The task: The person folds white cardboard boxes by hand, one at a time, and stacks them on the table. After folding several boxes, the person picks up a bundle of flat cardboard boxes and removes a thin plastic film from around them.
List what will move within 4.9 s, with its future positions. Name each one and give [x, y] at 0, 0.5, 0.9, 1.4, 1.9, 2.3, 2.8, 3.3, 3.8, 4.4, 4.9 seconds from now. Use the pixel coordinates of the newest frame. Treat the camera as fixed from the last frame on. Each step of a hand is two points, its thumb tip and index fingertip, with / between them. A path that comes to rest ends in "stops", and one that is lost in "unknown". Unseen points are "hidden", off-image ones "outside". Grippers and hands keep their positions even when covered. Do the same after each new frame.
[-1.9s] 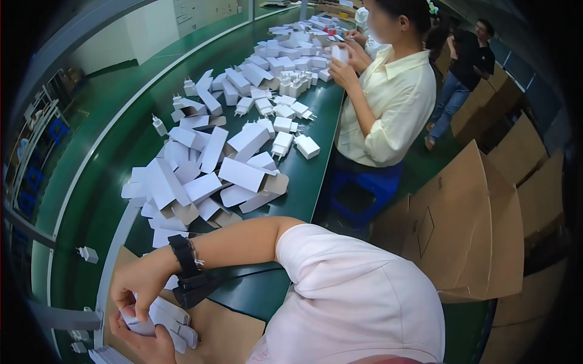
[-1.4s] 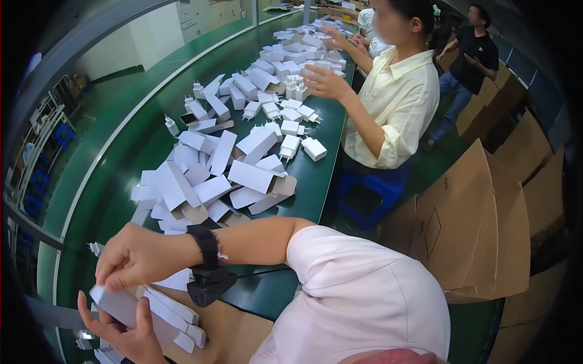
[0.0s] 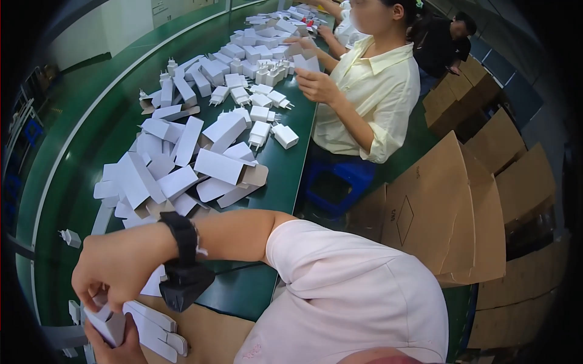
white cardboard box: [107, 326] [90, 336] [96, 343] [98, 344] [102, 339] [97, 331] [98, 322] [100, 319] [100, 316] [100, 314] [97, 320]
left hand: [131, 316]/[94, 313] [112, 317]/[85, 318] [119, 322]/[89, 315] [115, 320]/[84, 311] [115, 321]/[86, 314] [121, 321]/[85, 309] [123, 312]/[87, 305] [120, 313]/[75, 304] [119, 311]/[77, 303] [119, 310]/[81, 303] [115, 314]/[79, 308]
right hand: [123, 312]/[107, 311] [97, 332]/[94, 326] [102, 339]/[100, 336] [104, 336]/[93, 342] [100, 326]/[84, 316] [96, 323]/[72, 310] [105, 319]/[82, 312] [110, 307]/[92, 304] [106, 307]/[96, 304] [107, 308]/[99, 305] [107, 312]/[91, 313]

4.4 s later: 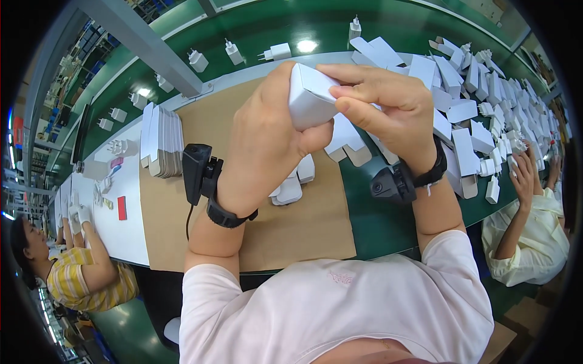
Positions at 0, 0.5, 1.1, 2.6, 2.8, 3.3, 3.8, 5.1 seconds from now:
white cardboard box: hidden hidden hidden [294, 112] [286, 99] [306, 102] [300, 132] [432, 43]
left hand: [326, 120]/[302, 68] [320, 117]/[290, 67] [325, 117]/[294, 68] [300, 109]/[280, 94] [295, 112]/[278, 110] [333, 124]/[269, 66] [303, 96]/[271, 78] [283, 123]/[244, 100]
right hand: [340, 107]/[334, 95] [330, 108]/[323, 87] [330, 112]/[328, 91] [304, 118]/[300, 77] [300, 116]/[298, 88] [332, 79]/[341, 73] [323, 78]/[313, 78] [457, 33]/[459, 20]

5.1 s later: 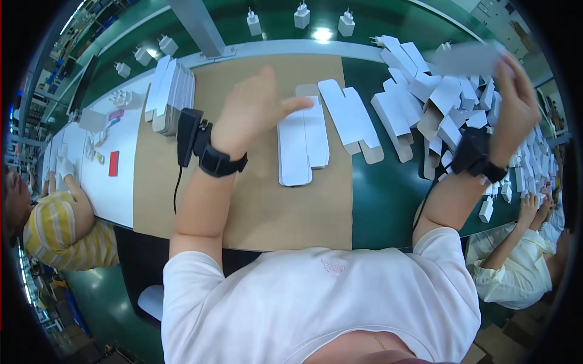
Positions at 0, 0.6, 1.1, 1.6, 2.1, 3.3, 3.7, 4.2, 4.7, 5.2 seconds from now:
white cardboard box: [301, 138] [297, 129] [401, 101] [361, 63] [354, 103] [359, 94] hidden hidden hidden hidden
white cardboard box: hidden hidden hidden hidden hidden [297, 139] [294, 136] [300, 63] [334, 57] [324, 97]
left hand: [309, 98]/[272, 68] [274, 121]/[265, 91] [331, 71]/[318, 65] [385, 123]/[347, 40] [367, 76]/[336, 42] [333, 84]/[293, 39] [290, 128]/[266, 129] [307, 71]/[288, 76] [350, 88]/[325, 41] [344, 75]/[314, 44]
right hand: [491, 58]/[494, 48] [475, 80]/[463, 56] [374, 83]/[377, 35] [360, 100]/[377, 80] [385, 62]/[374, 75] [407, 67]/[401, 40] [432, 49]/[434, 34] [319, 71]/[320, 32] [338, 65]/[359, 54] [353, 58]/[348, 62]

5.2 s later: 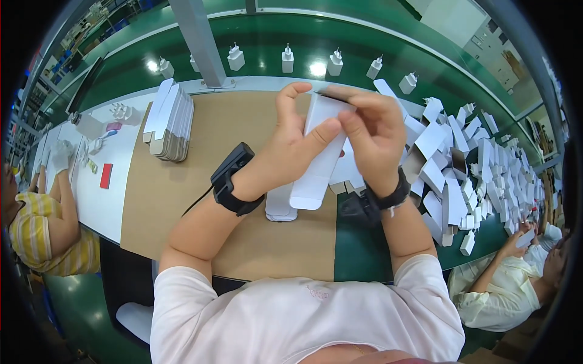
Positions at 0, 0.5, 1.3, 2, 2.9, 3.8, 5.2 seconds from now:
white cardboard box: hidden hidden [290, 171] [320, 120] [326, 159] [315, 145] hidden
left hand: [338, 127]/[314, 91] [336, 146]/[308, 90] [289, 163]/[272, 141] [325, 137]/[307, 138] [338, 137]/[325, 106] [337, 143]/[310, 96] [321, 125]/[311, 127]
right hand: [348, 112]/[343, 114] [350, 112]/[337, 95] [466, 98]/[470, 89] [327, 128]/[330, 94] [346, 113]/[338, 108] [350, 117]/[338, 105] [338, 120]/[340, 103]

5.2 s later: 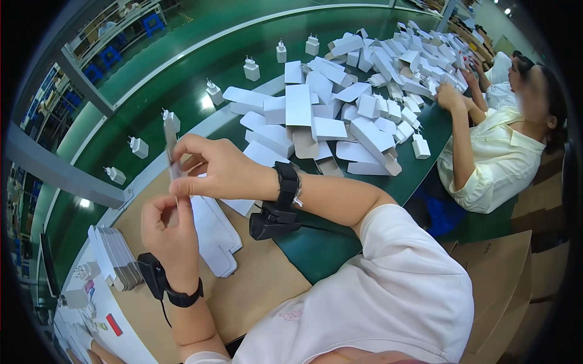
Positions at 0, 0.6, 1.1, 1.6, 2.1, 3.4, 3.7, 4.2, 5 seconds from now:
white cardboard box: [175, 164] [195, 208] [189, 212] [189, 212] hidden hidden hidden hidden hidden
white cardboard box: hidden hidden hidden hidden [208, 229] [220, 194] [204, 221] [188, 215] hidden
left hand: [181, 193]/[176, 201] [188, 191]/[159, 174] [203, 205]/[160, 171] [202, 202]/[162, 171] [213, 237]/[177, 216] [208, 184]/[175, 168] [193, 196]/[161, 181] [202, 213]/[159, 180] [196, 233]/[177, 217]
right hand: [175, 189]/[177, 165] [177, 176]/[180, 177] [189, 168]/[176, 158] [192, 180]/[178, 170] [266, 56]/[268, 44] [206, 143]/[197, 151] [184, 177]/[172, 168] [190, 180]/[176, 176] [215, 125]/[209, 110]

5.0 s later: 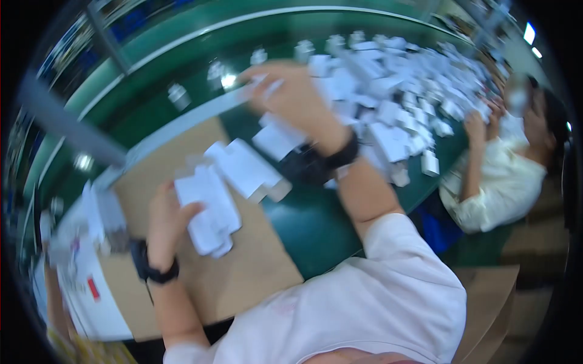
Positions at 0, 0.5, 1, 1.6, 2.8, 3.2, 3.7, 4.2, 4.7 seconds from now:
white cardboard box: [206, 204] [194, 144] [204, 180] [211, 185] hidden hidden hidden hidden hidden
white cardboard box: hidden hidden hidden hidden [202, 197] [198, 159] [204, 195] [202, 201] [207, 204]
left hand: [197, 206]/[180, 185] [201, 160]/[193, 168] [195, 163]/[171, 135] [218, 170]/[187, 134] [197, 192]/[184, 182] [203, 171]/[186, 166] [206, 176]/[181, 148] [204, 180]/[180, 152] [210, 181]/[186, 152]
right hand: [245, 96]/[243, 79] [193, 155]/[198, 138] [192, 150]/[198, 135] [220, 134]/[202, 122] [232, 120]/[230, 111] [196, 159]/[200, 143] [200, 153]/[199, 158] [203, 155]/[192, 148] [206, 165]/[201, 163]

